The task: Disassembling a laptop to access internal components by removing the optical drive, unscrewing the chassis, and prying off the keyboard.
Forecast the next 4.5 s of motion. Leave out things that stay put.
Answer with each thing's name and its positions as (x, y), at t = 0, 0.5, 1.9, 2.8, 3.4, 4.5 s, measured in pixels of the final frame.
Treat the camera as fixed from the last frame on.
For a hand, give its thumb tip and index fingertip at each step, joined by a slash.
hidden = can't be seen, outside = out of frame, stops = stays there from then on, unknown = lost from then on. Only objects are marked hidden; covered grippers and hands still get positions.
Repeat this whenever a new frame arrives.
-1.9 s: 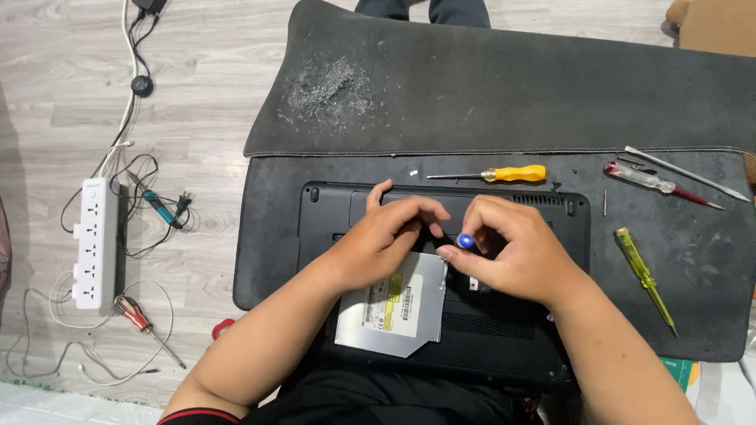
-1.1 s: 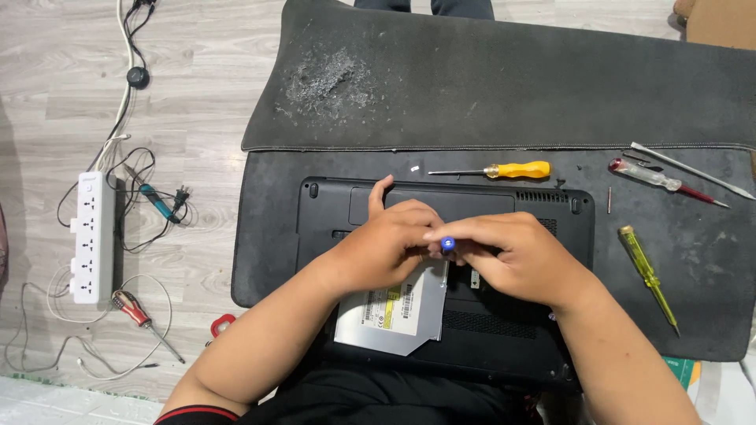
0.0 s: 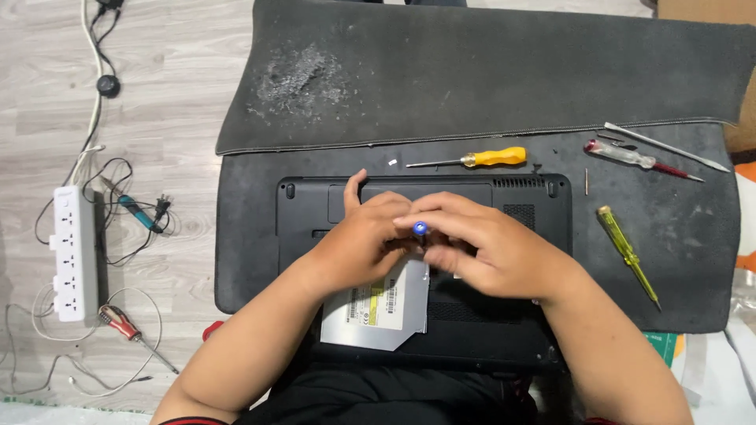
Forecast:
silver optical drive: (377, 297) (375, 298) (374, 297) (374, 298) (375, 303) (296, 270)
blue-capped black precision screwdriver: (419, 231) (432, 252) (430, 246) (455, 219) (452, 212) (382, 261)
left hand: (410, 242)/(414, 245) (418, 252)/(419, 250) (420, 243)/(417, 250) (401, 251)/(426, 228) (344, 356)/(346, 252) (247, 336)/(151, 252)
right hand: (423, 254)/(402, 227) (428, 253)/(429, 249) (427, 248)/(421, 254) (433, 230)/(454, 226) (444, 227)/(433, 225) (355, 245)/(340, 226)

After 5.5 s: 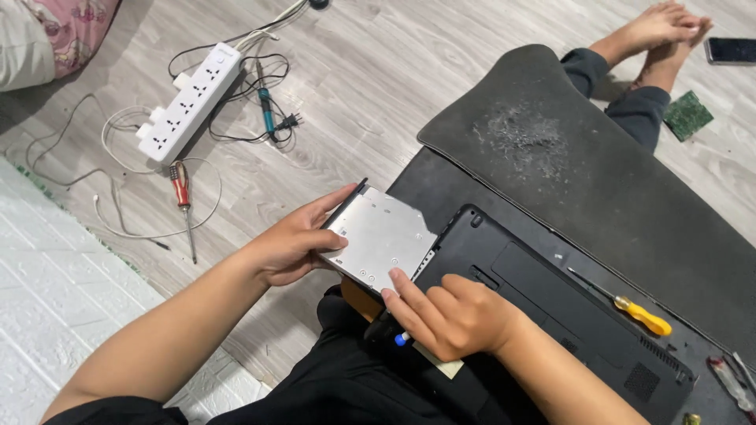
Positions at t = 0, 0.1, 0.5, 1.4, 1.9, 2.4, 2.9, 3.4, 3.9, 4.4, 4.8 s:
silver optical drive: (378, 240) (377, 239) (375, 236) (378, 234) (383, 234) (385, 240) (385, 239) (384, 254) (394, 260) (396, 264) (403, 266)
blue-capped black precision screwdriver: (404, 338) (398, 336) (392, 327) (538, 340) (610, 384) (643, 403) (645, 405) (647, 406) (649, 408) (635, 377) (630, 373)
left hand: (338, 245)/(358, 192) (338, 243)/(360, 195) (352, 241)/(358, 188) (354, 246)/(360, 185) (359, 249)/(363, 181) (361, 256)/(365, 187) (360, 256)/(366, 187) (359, 267)/(375, 196) (374, 265)/(377, 211) (384, 283)/(389, 227) (387, 275)/(395, 227)
right hand: (403, 298)/(393, 284) (399, 299)/(387, 284) (393, 294)/(390, 282) (515, 321)/(509, 305) (575, 370)/(570, 349) (608, 384)/(607, 367) (631, 389)/(632, 377) (634, 394)/(633, 383) (618, 395)/(617, 374) (620, 369)/(634, 348) (618, 371)/(630, 346)

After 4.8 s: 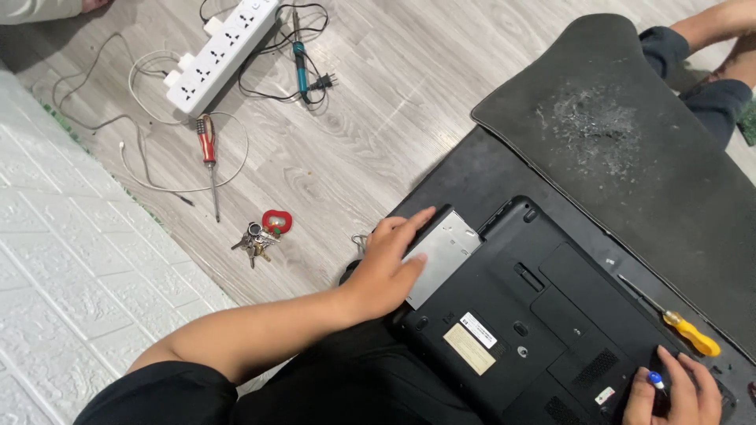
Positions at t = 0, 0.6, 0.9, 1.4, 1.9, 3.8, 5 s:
silver optical drive: (438, 255) (430, 257) (411, 237) (412, 236) (400, 216) hidden outside
blue-capped black precision screwdriver: (659, 387) (653, 354) (581, 285) (583, 291) (586, 294) hidden outside
left hand: (420, 263)/(433, 212) (437, 238)/(441, 197) (398, 198)/(410, 173) (404, 199)/(416, 168) (382, 172)/(390, 141) (422, 276)/(419, 276) (672, 245)/(664, 246)
right hand: (646, 383)/(664, 360) (640, 344)/(653, 315) (568, 278)/(590, 241) (569, 279)/(586, 244) (572, 281)/(586, 249) outside/(753, 417) outside

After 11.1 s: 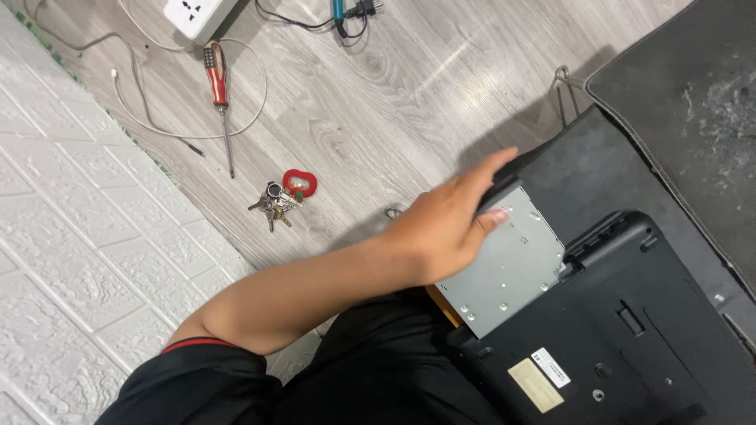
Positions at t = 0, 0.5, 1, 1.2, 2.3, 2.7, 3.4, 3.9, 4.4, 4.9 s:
black laptop: (632, 378) (632, 378) (632, 378) (632, 378) (632, 378) (614, 375) (595, 362) stops
silver optical drive: (502, 260) (526, 267) hidden hidden hidden hidden hidden hidden hidden hidden
left hand: (498, 213)/(510, 147) (514, 250)/(520, 181) (551, 346)/(574, 260) (548, 344)/(569, 262) (485, 276)/(533, 257) (487, 276)/(535, 259) (498, 277)/(536, 263) stops

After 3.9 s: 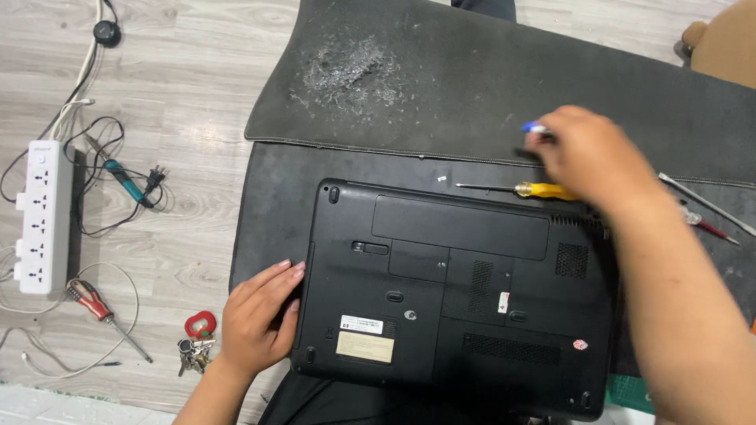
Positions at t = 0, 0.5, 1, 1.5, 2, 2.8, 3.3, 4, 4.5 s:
black laptop: (458, 297) (458, 297) (458, 297) (458, 297) (449, 296) (450, 329) (373, 335) (73, 244) (388, 325)
blue-capped black precision screwdriver: (541, 131) (681, 147) (715, 245) outside stops
left hand: (295, 300)/(302, 275) (294, 300)/(303, 274) (292, 299)/(301, 271) (301, 309)/(297, 262) (295, 306)/(302, 258) (332, 353)/(343, 318) (230, 390)/(234, 305) (59, 172)/(71, 154) (361, 199)/(351, 205)
right hand: (542, 145)/(540, 144) (640, 165)/(645, 155) (681, 249)/(685, 237) (670, 313)/(688, 294) (564, 332)/(598, 300) (585, 333)/(598, 305) (567, 332)/(560, 296) (266, 328)/(235, 318) unknown

